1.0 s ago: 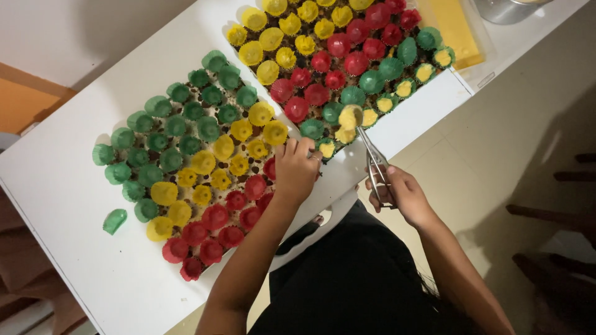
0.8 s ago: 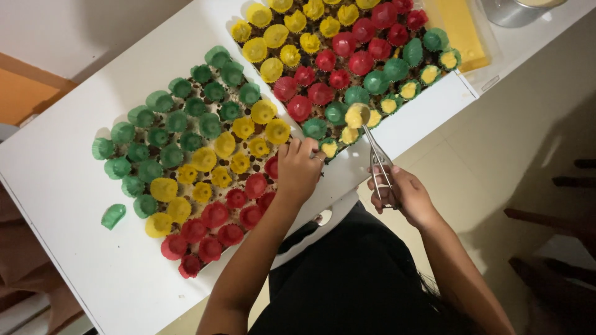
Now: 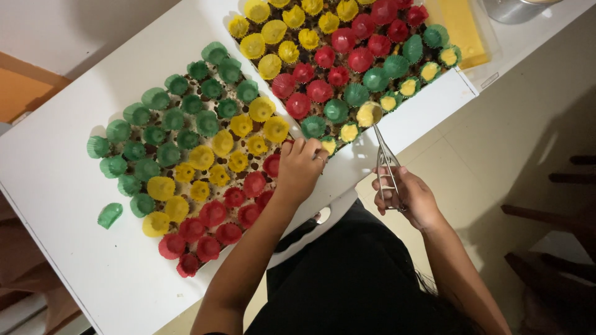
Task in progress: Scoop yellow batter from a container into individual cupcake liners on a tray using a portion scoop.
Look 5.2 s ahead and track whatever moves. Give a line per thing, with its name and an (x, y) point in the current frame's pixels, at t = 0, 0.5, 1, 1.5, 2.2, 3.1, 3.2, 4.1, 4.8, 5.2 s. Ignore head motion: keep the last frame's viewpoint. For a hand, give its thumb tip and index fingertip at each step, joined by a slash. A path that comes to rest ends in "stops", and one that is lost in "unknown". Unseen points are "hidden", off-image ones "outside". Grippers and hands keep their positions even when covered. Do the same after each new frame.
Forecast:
metal portion scoop: (384, 155) (383, 157) (383, 158) (356, 153) (341, 140) (342, 146) (342, 147) (338, 147) (358, 155) (489, 95)
left hand: (325, 159)/(323, 156) (322, 158)/(320, 157) (324, 158)/(321, 158) (309, 177)/(301, 172) (304, 221)/(298, 220) (307, 223)/(301, 221) (306, 223)/(300, 221) (308, 221)/(302, 219) (318, 218)/(312, 217) (351, 213)/(350, 208)
right hand: (402, 166)/(376, 172) (401, 166)/(372, 173) (402, 167)/(373, 174) (376, 165)/(359, 175) (359, 161)/(364, 153) (358, 165)/(363, 158) (358, 166)/(363, 159) (354, 164)/(358, 156) (383, 155)/(361, 173) (496, 125)/(471, 121)

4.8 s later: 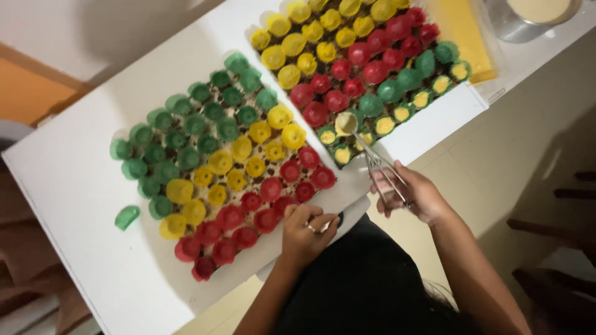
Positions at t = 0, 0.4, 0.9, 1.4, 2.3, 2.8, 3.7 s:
metal portion scoop: (373, 160) (501, 105) (502, 86) (486, 99) (483, 118) stops
left hand: (337, 220)/(333, 219) (371, 216)/(371, 210) (418, 190)/(421, 182) (432, 182)/(436, 174) (446, 182)/(449, 175) (445, 182)/(447, 175) (440, 188)/(441, 181)
right hand: (399, 161)/(376, 179) (508, 133)/(483, 129) (505, 93)/(508, 87) (498, 92)/(489, 103) (505, 125)/(481, 134) (500, 129)/(478, 137) (498, 127)/(474, 132)

